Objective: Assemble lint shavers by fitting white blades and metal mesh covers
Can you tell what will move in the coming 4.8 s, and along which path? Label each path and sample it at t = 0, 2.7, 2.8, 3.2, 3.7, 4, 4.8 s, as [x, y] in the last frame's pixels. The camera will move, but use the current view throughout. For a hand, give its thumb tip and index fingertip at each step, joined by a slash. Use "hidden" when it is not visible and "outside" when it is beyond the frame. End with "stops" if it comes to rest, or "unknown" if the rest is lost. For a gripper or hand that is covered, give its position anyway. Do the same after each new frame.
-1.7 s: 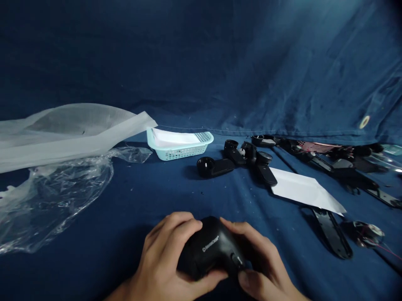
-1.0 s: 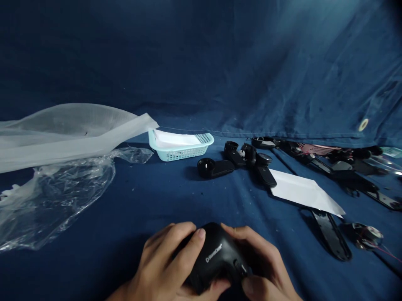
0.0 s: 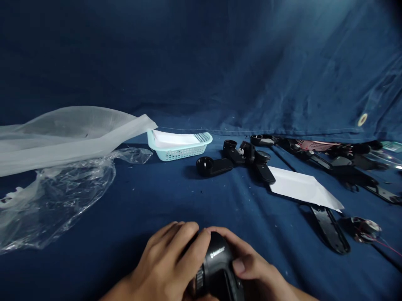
black lint shaver with metal mesh cover: [220, 268] [207, 237] [206, 238] [220, 254] [229, 288] [232, 271] [225, 233]
right hand: [236, 268]/[207, 236] [222, 247]/[204, 211] [223, 247]/[205, 210] [229, 228]/[200, 230] [227, 241]/[210, 250] [231, 232]/[212, 238] [234, 228]/[215, 200]

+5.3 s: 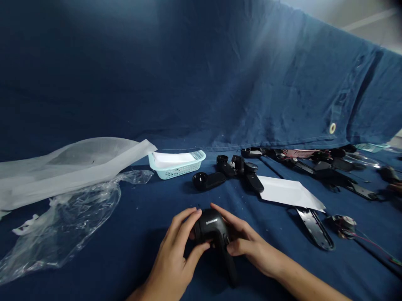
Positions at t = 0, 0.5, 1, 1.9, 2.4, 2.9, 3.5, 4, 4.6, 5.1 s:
black lint shaver with metal mesh cover: [218, 236] [218, 238] [219, 240] [219, 235] [214, 233] [214, 233] [214, 233] [217, 238] [219, 264] [229, 281]
left hand: [200, 238]/[201, 212] [199, 242]/[201, 217] [199, 243]/[201, 217] [200, 239]/[201, 211] [198, 237]/[200, 210] [199, 237]/[200, 210] [197, 237]/[199, 211] [201, 244]/[201, 215] [215, 297]/[196, 228] outside/[222, 259]
right hand: [230, 253]/[213, 206] [231, 264]/[216, 209] [231, 262]/[215, 211] [228, 262]/[220, 206] outside/[217, 231] outside/[218, 234] outside/[218, 237] [227, 256]/[218, 212] [231, 244]/[220, 257] [236, 258]/[214, 262]

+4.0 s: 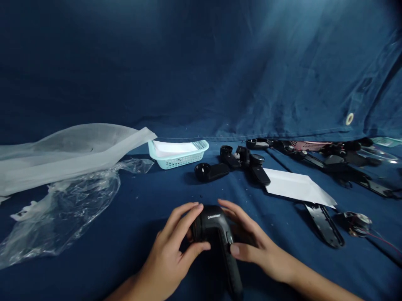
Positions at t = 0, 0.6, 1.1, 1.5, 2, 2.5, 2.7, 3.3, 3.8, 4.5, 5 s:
black lint shaver with metal mesh cover: [220, 233] [222, 261] [233, 282] [219, 229] [221, 233] [220, 234] [220, 235] [219, 235] [216, 244] [215, 253] [222, 247]
left hand: [202, 238]/[202, 208] [217, 300]/[197, 222] outside/[225, 259] [200, 231]/[198, 200] [197, 241]/[201, 210] [195, 242]/[201, 210] [196, 241]/[201, 210] [197, 238]/[194, 204] [197, 238]/[191, 204] [192, 264]/[195, 219] [189, 264]/[201, 232]
right hand: [230, 253]/[221, 206] [234, 238]/[222, 252] [240, 255]/[215, 258] [230, 246]/[221, 202] [232, 257]/[222, 207] [228, 259]/[221, 207] [227, 261]/[221, 208] [233, 246]/[219, 206] [233, 246]/[204, 221] [241, 275]/[209, 225] [241, 280]/[220, 215]

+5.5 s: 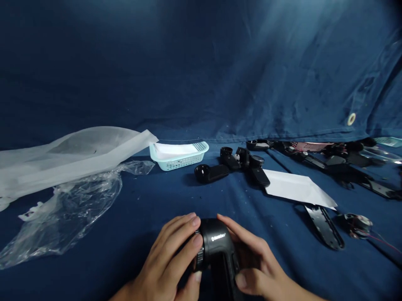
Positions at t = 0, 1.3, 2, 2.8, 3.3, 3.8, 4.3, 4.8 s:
black lint shaver with metal mesh cover: [222, 251] [220, 235] [220, 239] [224, 238] [222, 238] [222, 239] [220, 238] [219, 237]
left hand: [185, 264]/[199, 241] [197, 248]/[201, 217] [196, 245]/[203, 226] [199, 246]/[207, 228] [198, 241]/[204, 220] [196, 241]/[204, 221] [196, 242]/[203, 221] [197, 242]/[203, 218]
right hand: [238, 287]/[225, 221] [230, 250]/[221, 210] [232, 249]/[222, 212] [233, 239]/[219, 210] [230, 235]/[213, 208] [230, 237]/[215, 210] [229, 239]/[213, 210] [228, 240]/[214, 209]

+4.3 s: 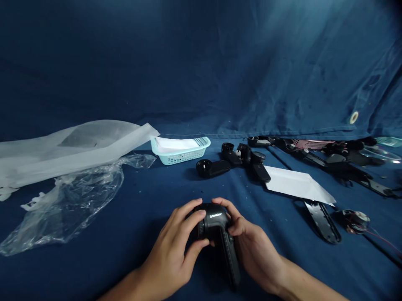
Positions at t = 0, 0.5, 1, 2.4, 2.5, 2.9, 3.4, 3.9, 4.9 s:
black lint shaver with metal mesh cover: [221, 230] [220, 230] [220, 229] outside outside outside [130, 270] [129, 262] outside
left hand: [197, 234]/[205, 213] [198, 234]/[204, 211] [198, 232]/[204, 209] outside outside outside [120, 268]/[121, 230] [111, 270]/[125, 227] outside/[93, 242]
right hand: [230, 231]/[215, 204] [230, 232]/[215, 202] [232, 244]/[214, 200] outside outside outside/[128, 287] [119, 300]/[139, 231] [122, 289]/[148, 229] outside/[101, 272]

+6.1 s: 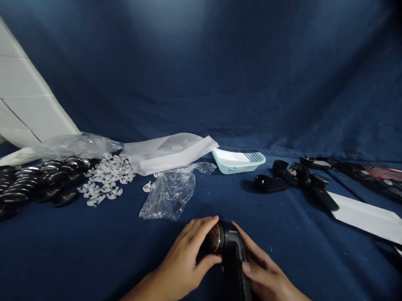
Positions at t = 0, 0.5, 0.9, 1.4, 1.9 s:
left hand: [213, 254]/[219, 219] [212, 253]/[222, 225] [213, 254]/[221, 226] stops
right hand: [245, 265]/[234, 227] [244, 281]/[238, 229] [241, 279]/[236, 229] [242, 274]/[238, 230] [240, 268]/[233, 226]

